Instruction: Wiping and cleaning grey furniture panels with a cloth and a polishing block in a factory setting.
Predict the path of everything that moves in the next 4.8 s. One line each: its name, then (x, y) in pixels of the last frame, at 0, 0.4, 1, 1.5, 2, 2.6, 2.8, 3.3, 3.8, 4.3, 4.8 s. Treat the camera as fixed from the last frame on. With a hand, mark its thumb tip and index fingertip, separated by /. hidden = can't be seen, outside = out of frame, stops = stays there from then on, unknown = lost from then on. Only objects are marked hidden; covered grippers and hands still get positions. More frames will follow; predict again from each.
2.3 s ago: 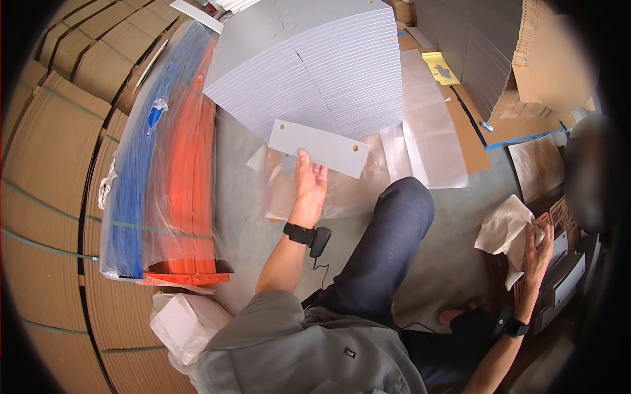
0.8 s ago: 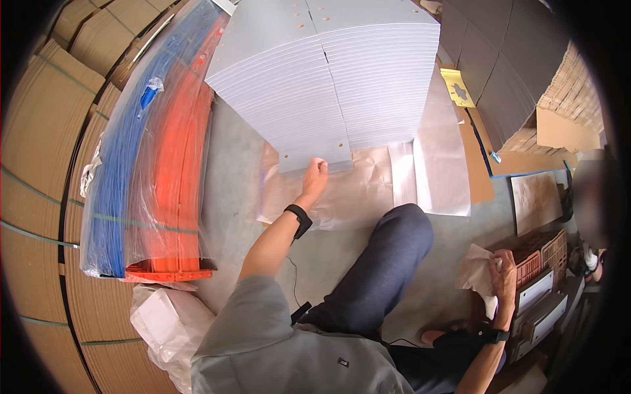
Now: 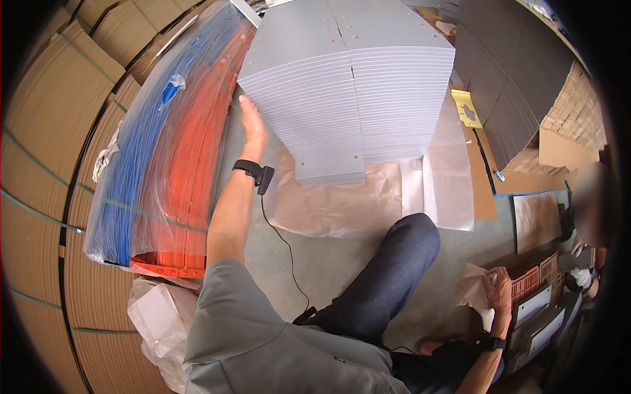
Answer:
cream wiping cloth: (474, 290) (475, 293) (475, 293) (472, 291) (479, 246) (442, 124) (435, 122) (437, 124) (448, 140) (487, 290) (464, 372)
left hand: (239, 96)/(244, 94) (216, 69)/(237, 68) (228, 59)/(250, 61) (228, 72)/(248, 68) (233, 75)/(252, 71) (230, 79)/(247, 74) (227, 80)/(244, 76) (231, 78)/(248, 75) (227, 88)/(242, 86) (318, 192)/(324, 197) (529, 261)/(526, 253)
right hand: (486, 279)/(491, 274) (487, 284)/(492, 278) (484, 281)/(489, 276) (483, 282)/(488, 277) (498, 221)/(497, 219) (457, 96)/(459, 73) (448, 91)/(448, 66) (449, 94)/(450, 70) (460, 110)/(459, 89) (499, 257)/(496, 249) (483, 347)/(486, 340)

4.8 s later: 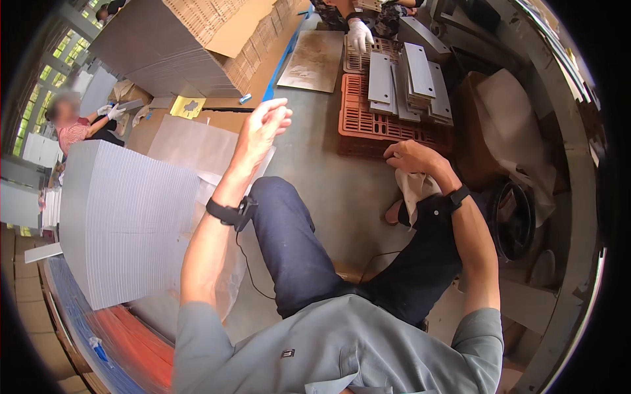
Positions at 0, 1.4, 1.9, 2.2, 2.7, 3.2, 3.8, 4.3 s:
cream wiping cloth: (416, 187) (401, 106) (371, 104) (367, 96) (366, 97) (353, 149) (369, 129) (359, 164)
grey panel with two holes: (381, 78) (380, 145) (355, 152) (350, 151) (340, 136) (331, 149) (335, 138) (334, 135)
left hand: (283, 110)/(285, 106) (342, 163)/(343, 157) (341, 165)/(333, 145) (335, 152)/(332, 147) (324, 142)/(322, 137) (316, 157)/(314, 154) (316, 151)/(315, 147) (317, 149)/(314, 141)
right hand: (391, 163)/(387, 156) (403, 99)/(404, 94) (369, 97)/(375, 92) (366, 94)/(366, 92) (368, 91)/(361, 96) (347, 153)/(340, 145) (372, 128)/(365, 122) (351, 149)/(342, 142)

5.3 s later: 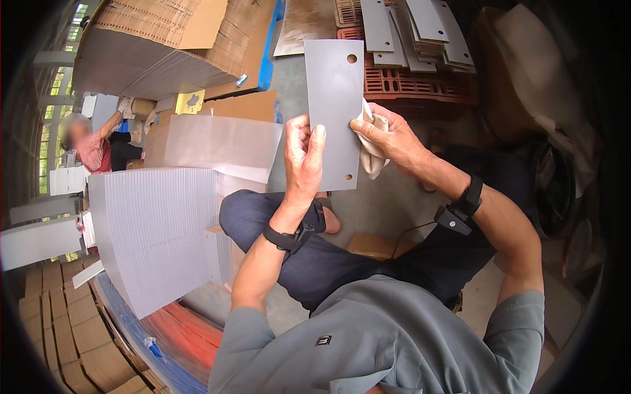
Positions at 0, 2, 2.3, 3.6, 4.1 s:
cream wiping cloth: (373, 141) (337, 164) (298, 197) (329, 52) (387, 191)
grey panel with two holes: (334, 113) (270, 129) (272, 126) (344, 141) (308, 133)
left hand: (319, 130)/(316, 120) (257, 112)/(271, 105) (284, 118)/(296, 108) (305, 136)/(359, 138) (272, 129)/(321, 116)
right hand: (352, 123)/(349, 122) (353, 187)/(352, 178) (339, 210)/(319, 191) (359, 53)/(361, 43) (383, 166)/(383, 161)

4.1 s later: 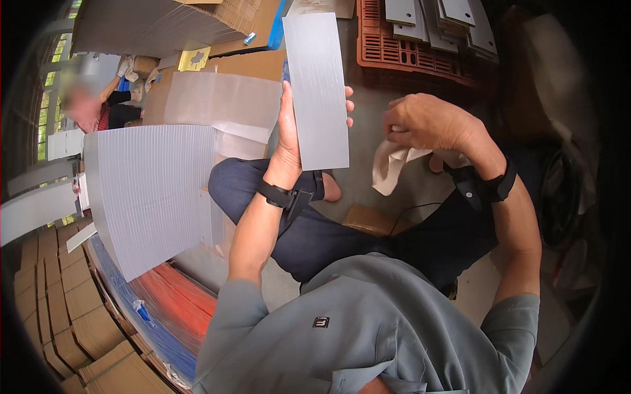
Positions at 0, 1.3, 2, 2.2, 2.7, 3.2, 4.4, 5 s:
cream wiping cloth: (396, 163) (347, 171) (359, 160) (337, 43) (395, 2) (406, 31) (386, 81) (379, 109)
grey panel with two holes: (318, 91) (256, 74) (261, 73) (271, 76) (368, 69) (205, 70) (228, 208) (209, 219)
left hand: (281, 83)/(335, 76) (237, 88)/(294, 60) (244, 84)/(297, 56) (252, 84)/(303, 57) (358, 108)/(337, 67) (305, 82)/(218, 65) (230, 213)/(235, 211) (194, 142)/(204, 141)
right hand: (395, 136)/(395, 131) (321, 142)/(321, 131) (350, 140)/(347, 134) (366, 80)/(360, 64) (402, 3)/(403, 3) (413, 5)/(410, 5) (388, 64)/(392, 62) (388, 103)/(384, 97)

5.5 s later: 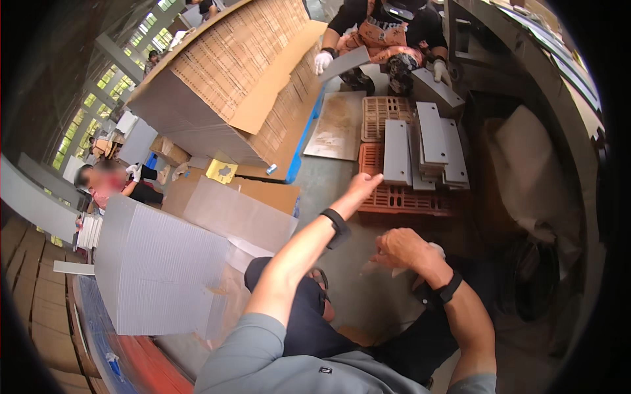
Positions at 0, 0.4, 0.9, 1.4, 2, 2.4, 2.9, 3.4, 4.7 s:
cream wiping cloth: (394, 264) (404, 254) (400, 247) (374, 216) (389, 205) (359, 222) (336, 233) (307, 286) (362, 181)
grey panel with two holes: (396, 151) (394, 152) (387, 160) (355, 181) (374, 247) (356, 274) (346, 262) (301, 208) (308, 224)
left hand: (382, 177)/(376, 185) (389, 177)/(383, 181) (381, 176)/(380, 180) (343, 215)/(340, 216) (354, 272)/(350, 272) (339, 259)/(372, 258) (331, 241)/(362, 240) (292, 225)/(328, 217) (307, 231)/(324, 222)
right hand: (375, 261)/(387, 253) (392, 252)/(403, 244) (398, 241)/(406, 233) (380, 207)/(387, 196) (380, 180)/(391, 176) (347, 195)/(356, 193) (327, 215)/(330, 182) (306, 277)/(291, 263) (376, 169)/(376, 160)

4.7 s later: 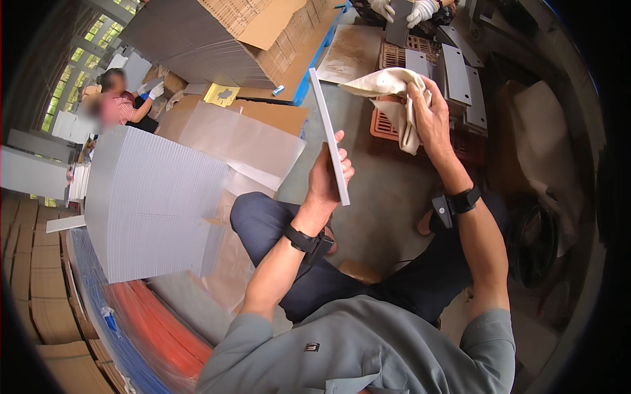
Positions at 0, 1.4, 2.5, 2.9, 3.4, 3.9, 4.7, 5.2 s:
cream wiping cloth: (394, 97) (393, 150) (383, 167) (367, 139) (428, 84) (424, 111) (407, 174) (408, 174)
grey panel with two holes: (329, 136) (357, 155) (311, 91) (323, 99) (379, 139) (390, 140) (379, 129) (382, 156)
left hand: (326, 145)/(344, 138) (322, 151)/(371, 158) (279, 97)/(330, 87) (294, 107)/(342, 98) (350, 135)/(392, 154) (381, 167)/(374, 137) (382, 169)/(349, 125) (371, 156)/(364, 138)
right hand: (412, 85)/(410, 79) (378, 98)/(370, 96) (382, 165)/(390, 159) (363, 178)/(360, 160) (422, 77)/(427, 71) (446, 89)/(432, 80) (408, 128)/(391, 132) (402, 124)/(395, 127)

